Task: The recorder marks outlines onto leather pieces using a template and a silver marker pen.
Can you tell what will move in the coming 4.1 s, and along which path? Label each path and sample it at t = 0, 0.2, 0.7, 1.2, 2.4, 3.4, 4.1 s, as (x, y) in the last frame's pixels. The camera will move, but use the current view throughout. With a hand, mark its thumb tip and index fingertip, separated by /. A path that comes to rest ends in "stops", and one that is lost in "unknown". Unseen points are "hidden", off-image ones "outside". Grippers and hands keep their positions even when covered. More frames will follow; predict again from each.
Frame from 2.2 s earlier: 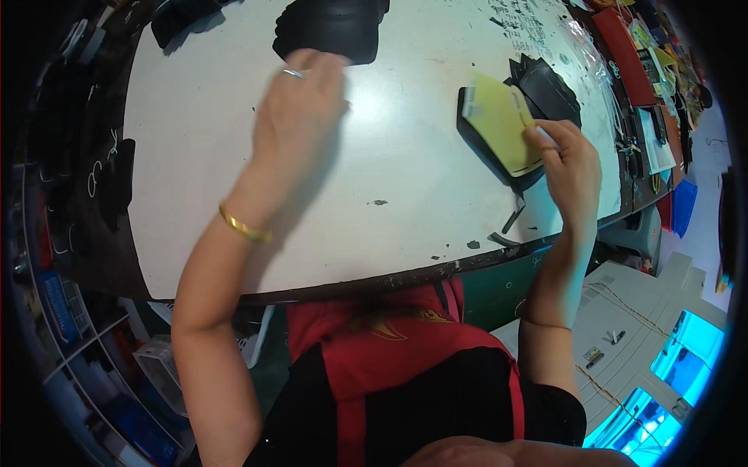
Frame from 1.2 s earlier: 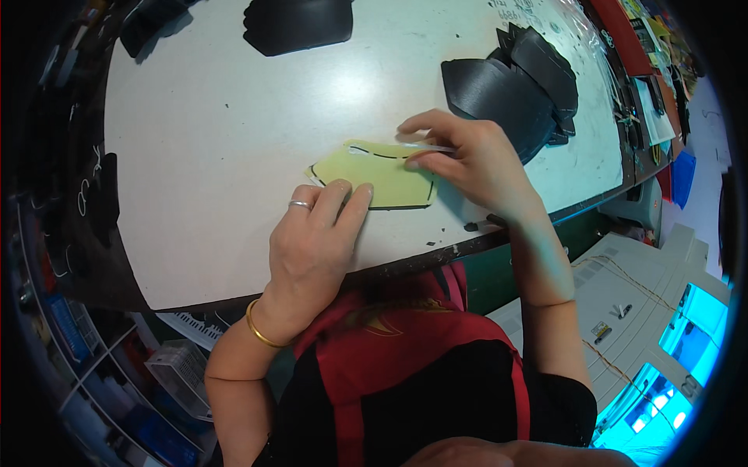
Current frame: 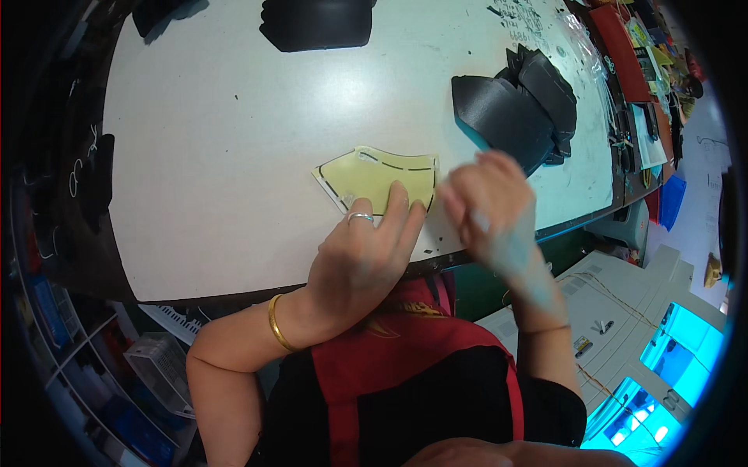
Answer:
yellow pattern template: (376, 182) (378, 181) (504, 108) (382, 196) (352, 197) (418, 154) (374, 199)
silver marker pen: (477, 216) (461, 148) (560, 126) (428, 172) (371, 165) (476, 166) (415, 184)
black leather piece: (317, 26) (317, 26) (323, 22) (383, 228) hidden hidden (495, 112)
black leather piece: hidden hidden hidden (319, 17) (319, 17) (319, 17) (388, 232)
left hand: (388, 226)/(407, 203) (385, 227)/(405, 205) (320, 74)/(326, 50) (352, 235)/(360, 217) (397, 255)/(405, 226) (374, 181)/(391, 169) (352, 235)/(356, 219)
right hand: (435, 193)/(451, 196) (448, 171)/(452, 168) (541, 114)/(542, 111) (418, 176)/(412, 167) (331, 176)/(348, 159) (468, 154)/(470, 144) (406, 183)/(402, 173)

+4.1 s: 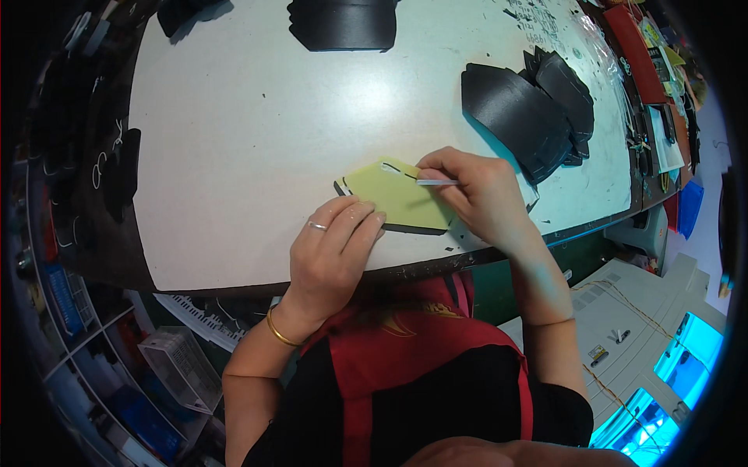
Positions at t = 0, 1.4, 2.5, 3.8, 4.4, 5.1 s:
yellow pattern template: (396, 196) (390, 198) (528, 118) (380, 184) (395, 187) (440, 155)
silver marker pen: (436, 182) (458, 175) (585, 148) (451, 155) (519, 169) (495, 160)
black leather piece: (409, 229) hidden (509, 106) stops
black leather piece: (344, 27) (344, 27) (400, 126) hidden hidden hidden
left hand: (374, 231)/(378, 215) (407, 243)/(425, 223) (364, 161)/(377, 139) (401, 236)/(418, 211) (409, 236)/(431, 212) (388, 170)/(407, 158)
right hand: (427, 181)/(423, 172) (411, 174)/(432, 170) (556, 132)/(553, 126) (403, 164)/(422, 165) (455, 165)/(473, 164) (480, 157)/(481, 144)

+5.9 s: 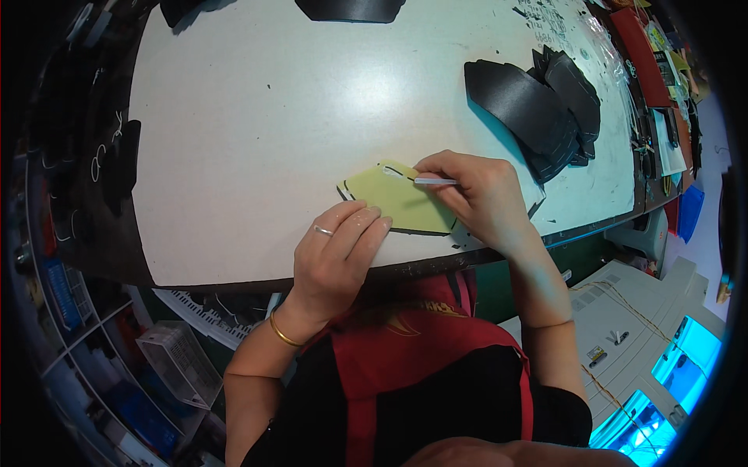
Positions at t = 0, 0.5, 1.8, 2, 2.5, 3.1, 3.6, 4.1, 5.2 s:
yellow pattern template: (397, 197) (401, 194) (403, 191) (402, 189) (529, 95) (402, 204) (404, 201) (368, 202) (488, 108)
silver marker pen: (435, 181) (462, 174) (489, 256) (505, 143) (575, 107) (455, 205) (474, 178) (366, 183) (560, 109)
black leather piece: (415, 231) (426, 169) (431, 165) (431, 164) (521, 98) (521, 98) (521, 98) (521, 98) hidden
black leather piece: (349, 9) (349, 9) (349, 9) (349, 9) (362, 18) (420, 241) (431, 177) hidden hidden
left hand: (374, 233)/(384, 217) (368, 237)/(394, 208) (420, 231)/(430, 206) (410, 229)/(432, 204) (349, 68)/(360, 43) (376, 237)/(387, 222) (377, 245)/(408, 214) (414, 264)/(428, 233) (393, 102)/(398, 88)
right hand: (426, 184)/(422, 172) (447, 188)/(448, 167) (456, 219)/(472, 218) (469, 166)/(466, 161) (572, 106)/(570, 102) (435, 189)/(433, 179) (465, 186)/(471, 168) (349, 186)/(370, 175) (525, 121)/(527, 113)

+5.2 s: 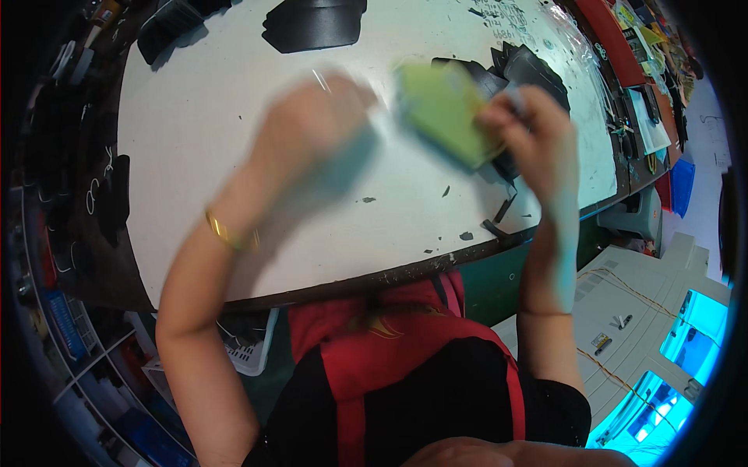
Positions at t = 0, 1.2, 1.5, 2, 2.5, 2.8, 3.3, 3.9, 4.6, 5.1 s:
yellow pattern template: (446, 112) (376, 210) (376, 205) (349, 204) (373, 208) (378, 205) (380, 206) (438, 137) (435, 151) (361, 219)
silver marker pen: (518, 103) (411, 182) (428, 173) (398, 200) (417, 167) (481, 197) (465, 267) (509, 143) (523, 169) (402, 193)
black leather piece: (311, 29) (393, 239) (390, 179) (395, 177) (398, 176) (401, 176) (403, 176) (469, 92) stops
black leather piece: hidden hidden hidden hidden hidden hidden (313, 35) (319, 8) (370, 220) (375, 251)
left hand: (353, 120)/(356, 105) (357, 247)/(366, 226) (353, 248)/(373, 221) (390, 261)/(404, 236) (393, 246)/(400, 221) (392, 247)/(402, 222) (390, 248)/(411, 220) (337, 51)/(350, 34) (356, 242)/(362, 219) (343, 255)/(346, 241)
right hand: (484, 120)/(485, 112) (406, 189)/(398, 179) (416, 194)/(412, 173) (363, 212)/(378, 201) (370, 181)/(387, 171) (431, 192)/(451, 188) (435, 231)/(451, 237) (481, 139)/(483, 130) (487, 145)/(481, 141) (396, 199)/(388, 190)

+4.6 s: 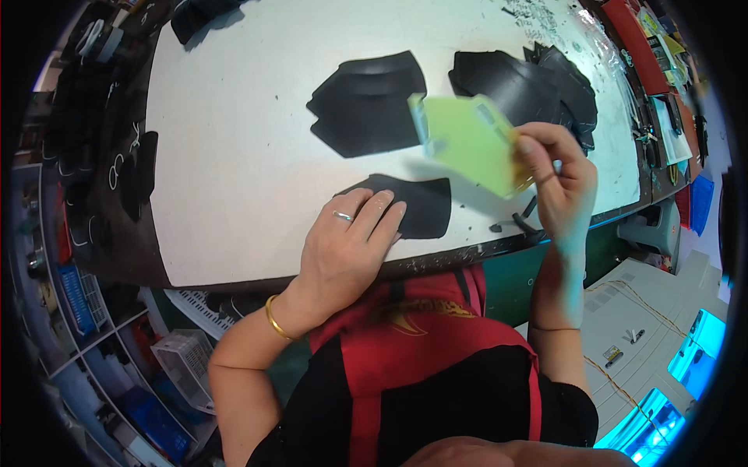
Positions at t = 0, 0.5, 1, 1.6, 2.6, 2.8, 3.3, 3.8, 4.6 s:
yellow pattern template: (471, 142) (393, 206) (394, 203) (345, 199) (376, 205) (396, 203) (393, 202) (517, 84) (397, 206)
silver marker pen: (555, 167) (435, 184) (448, 182) (365, 204) (424, 178) (489, 191) (483, 144) (558, 96) (428, 193)
black leather piece: (403, 207) (402, 238) (410, 178) hidden hidden (420, 177) (419, 177) (487, 103) (487, 103)
black leather piece: (365, 125) (365, 125) (365, 125) (365, 125) (365, 125) (365, 125) (365, 125) (379, 130) (410, 238)
left hand: (385, 229)/(394, 206) (371, 242)/(377, 227) (362, 244)/(392, 212) (408, 268)/(415, 233) (400, 241)/(411, 218) (400, 242)/(417, 217) (396, 240)/(416, 213) (370, 185)/(380, 160) (374, 240)/(383, 222)
right hand: (521, 140)/(516, 136) (430, 188)/(422, 179) (439, 198)/(439, 173) (355, 214)/(365, 207) (391, 185)/(405, 176) (445, 186)/(462, 183) (459, 175)/(457, 164) (555, 98)/(557, 90) (432, 199)/(424, 186)

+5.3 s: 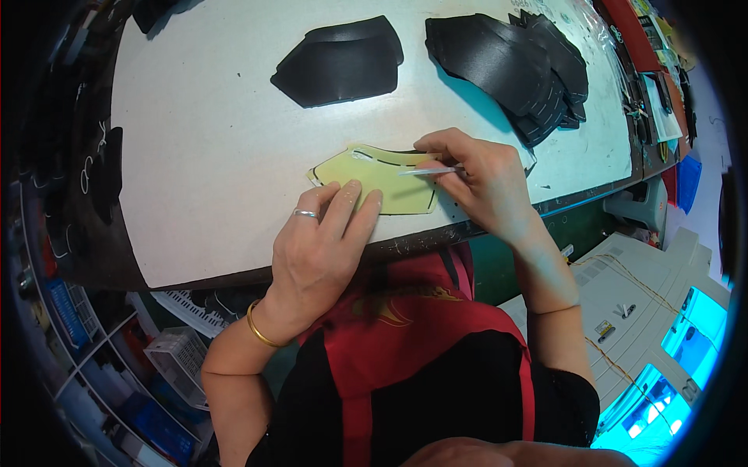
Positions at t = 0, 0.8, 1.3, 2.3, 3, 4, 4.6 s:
yellow pattern template: (374, 180) (367, 181) (362, 182) (473, 79) (369, 187) hidden (368, 186)
silver marker pen: (428, 170) (321, 185) (418, 137) (529, 87) (415, 182) (328, 186) (451, 152)
black leather piece: (400, 151) hidden hidden (444, 89) stops
black leather piece: (334, 74) (334, 74) (334, 74) (335, 90) (382, 222) hidden hidden
left hand: (350, 227)/(369, 194) (400, 243)/(404, 207) (395, 223)/(403, 195) (333, 153)/(342, 130) (350, 226)/(356, 207) (391, 249)/(399, 212) (383, 230)/(402, 202)
right hand: (425, 169)/(423, 147) (315, 188)/(322, 171) (375, 153)/(398, 144) (522, 90)/(525, 84) (400, 168)/(400, 159) (316, 194)/(327, 176) (408, 156)/(432, 150)

